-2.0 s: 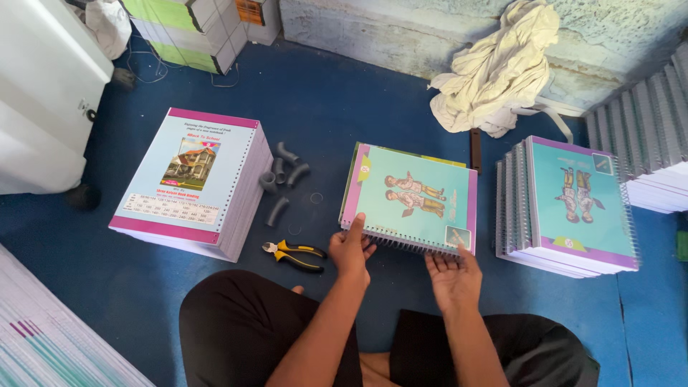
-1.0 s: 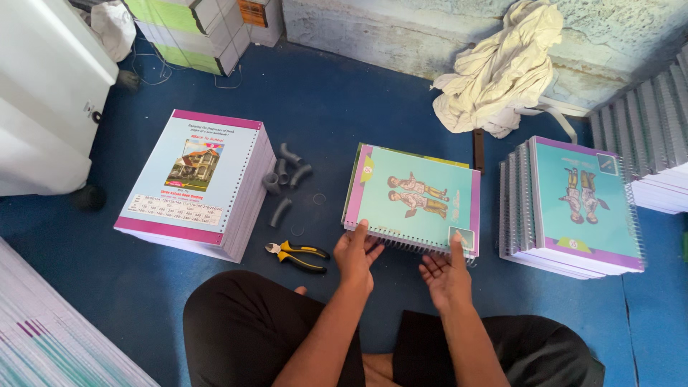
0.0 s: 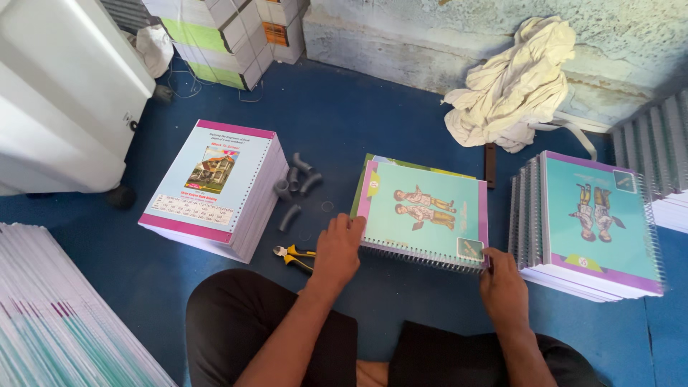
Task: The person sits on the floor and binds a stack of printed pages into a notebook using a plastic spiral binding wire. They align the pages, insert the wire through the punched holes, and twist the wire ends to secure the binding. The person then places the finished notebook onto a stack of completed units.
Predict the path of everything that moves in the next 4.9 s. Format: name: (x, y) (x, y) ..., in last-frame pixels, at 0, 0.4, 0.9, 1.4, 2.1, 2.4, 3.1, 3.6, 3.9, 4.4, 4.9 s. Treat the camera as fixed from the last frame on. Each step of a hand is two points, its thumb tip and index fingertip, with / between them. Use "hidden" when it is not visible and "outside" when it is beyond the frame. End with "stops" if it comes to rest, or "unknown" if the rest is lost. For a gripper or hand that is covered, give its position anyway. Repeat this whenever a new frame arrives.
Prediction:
teal spiral-bound notebook with purple borders: (424, 213) (430, 211) (440, 230) (428, 249) (427, 254) (427, 248) (424, 252) (426, 250) (430, 250) (420, 242) (421, 243)
left hand: (350, 244)/(361, 224) (362, 235)/(364, 216) (362, 199)/(366, 185) (358, 232)/(361, 216) (376, 251)/(358, 214) (374, 245)/(362, 225) (372, 245)/(363, 224) (376, 247)/(360, 214) (365, 241)/(360, 212) (498, 261)/(515, 238) (501, 258)/(501, 246)
right hand: (483, 268)/(486, 249) (498, 258)/(501, 241) (523, 233)/(528, 215) (495, 262)/(503, 246) (461, 270)/(481, 256) (463, 267)/(486, 257) (462, 266)/(476, 254) (466, 269)/(484, 249) (473, 266)/(485, 252) (477, 268)/(490, 245) (508, 255)/(504, 245)

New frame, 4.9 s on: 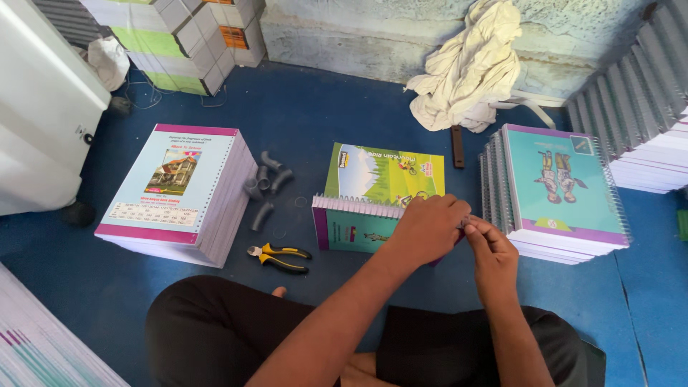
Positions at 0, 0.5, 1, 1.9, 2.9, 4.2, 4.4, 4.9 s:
left hand: (462, 231)/(461, 218) (460, 225)/(460, 215) (462, 223)/(460, 216) (461, 224)/(467, 213) (461, 228)/(460, 212) (336, 222)/(324, 190) (341, 221)/(326, 197) (342, 230)/(332, 209)
right hand: (471, 228)/(466, 219) (468, 226)/(461, 228) (472, 223)/(464, 223) (483, 217)/(475, 215) (477, 214)/(475, 219) (444, 236)/(451, 220) (437, 240)/(459, 217) (443, 240)/(460, 218)

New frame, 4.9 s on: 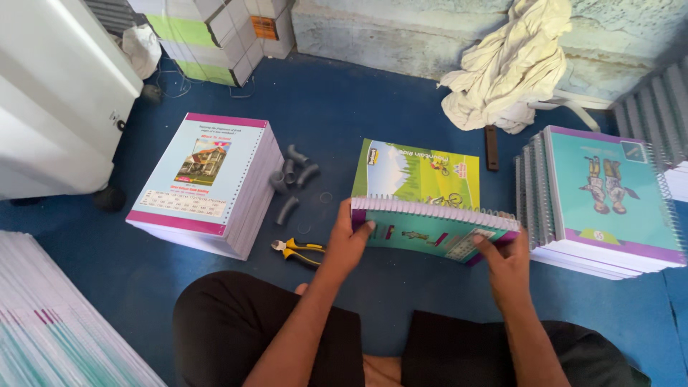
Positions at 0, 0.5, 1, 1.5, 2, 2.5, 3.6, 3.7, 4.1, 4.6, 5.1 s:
teal spiral-bound notebook with purple borders: (432, 226) (432, 226) (433, 225) (436, 227) (464, 226) (461, 235) (450, 244) (450, 241) (428, 226) (421, 219) (420, 225)
left hand: (373, 223)/(363, 202) (373, 224)/(368, 206) (422, 215)/(427, 193) (428, 216)/(437, 206) (470, 205)/(464, 187) (486, 210)/(481, 164) (424, 214)/(439, 207) (420, 216)/(432, 205) (405, 219)/(405, 200) (407, 217)/(405, 200) (413, 226)/(410, 209)
right hand: (478, 238)/(496, 217) (475, 239)/(487, 227) (477, 237)/(488, 225) (495, 238)/(515, 222) (499, 237)/(451, 242) (472, 241)/(447, 232) (460, 243)/(419, 245) (468, 243)/(426, 242) (488, 238)/(470, 231) (483, 252)/(507, 216) (460, 244)/(472, 223)

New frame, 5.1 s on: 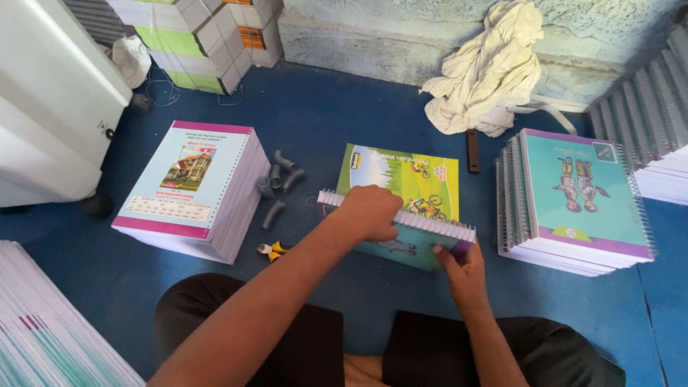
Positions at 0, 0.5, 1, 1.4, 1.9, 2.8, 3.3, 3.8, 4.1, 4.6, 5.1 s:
left hand: (389, 231)/(387, 215) (460, 246)/(470, 222) (464, 236)/(466, 217) (471, 233)/(472, 216) (469, 228)/(468, 216) (467, 231)/(481, 220) (469, 234)/(481, 217) (469, 236)/(473, 220) (469, 235)/(470, 216) (366, 219)/(374, 198) (349, 222)/(342, 205)
right hand: (437, 248)/(448, 227) (442, 246)/(451, 226) (478, 233)/(474, 226) (483, 230)/(478, 226) (476, 230)/(472, 233) (491, 227)/(483, 225) (494, 226)/(487, 226) (488, 222)/(482, 226) (481, 223)/(479, 222) (452, 240)/(463, 215) (442, 240)/(457, 220)

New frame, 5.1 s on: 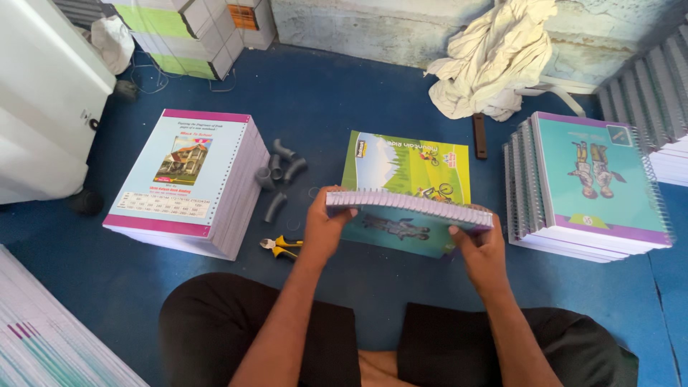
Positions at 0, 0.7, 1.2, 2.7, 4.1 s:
teal spiral-bound notebook with purple borders: (406, 220) (409, 216) (413, 214) (424, 218) (609, 151)
left hand: (356, 210)/(348, 193) (352, 214)/(349, 193) (357, 211)/(352, 198) (419, 210)/(424, 196) (549, 129)/(542, 128)
right hand: (453, 228)/(467, 208) (454, 229)/(465, 214) (456, 228)/(468, 214) (479, 226)/(501, 209) (649, 167)/(630, 155)

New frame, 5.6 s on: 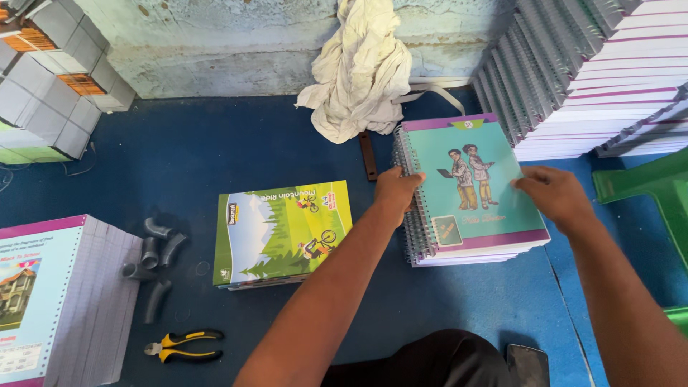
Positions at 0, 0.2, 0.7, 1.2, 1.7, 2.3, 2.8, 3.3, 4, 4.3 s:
teal spiral-bound notebook with purple borders: (471, 185) (470, 185) (467, 187) (446, 192) stops
left hand: (423, 176)/(419, 174) (425, 175)/(419, 172) (424, 189)/(419, 183) (290, 252)/(291, 236) (224, 318)/(217, 283) (230, 310)/(217, 268) (160, 288)/(144, 273) (69, 278)/(32, 276) (71, 283)/(32, 272) (63, 285)/(24, 274)
right hand: (516, 182)/(518, 175) (511, 181)/(528, 169) (506, 188)/(527, 178) (434, 205)/(462, 179) (318, 298)/(326, 264) (318, 297)/(322, 258) (317, 299)/(323, 260) stops

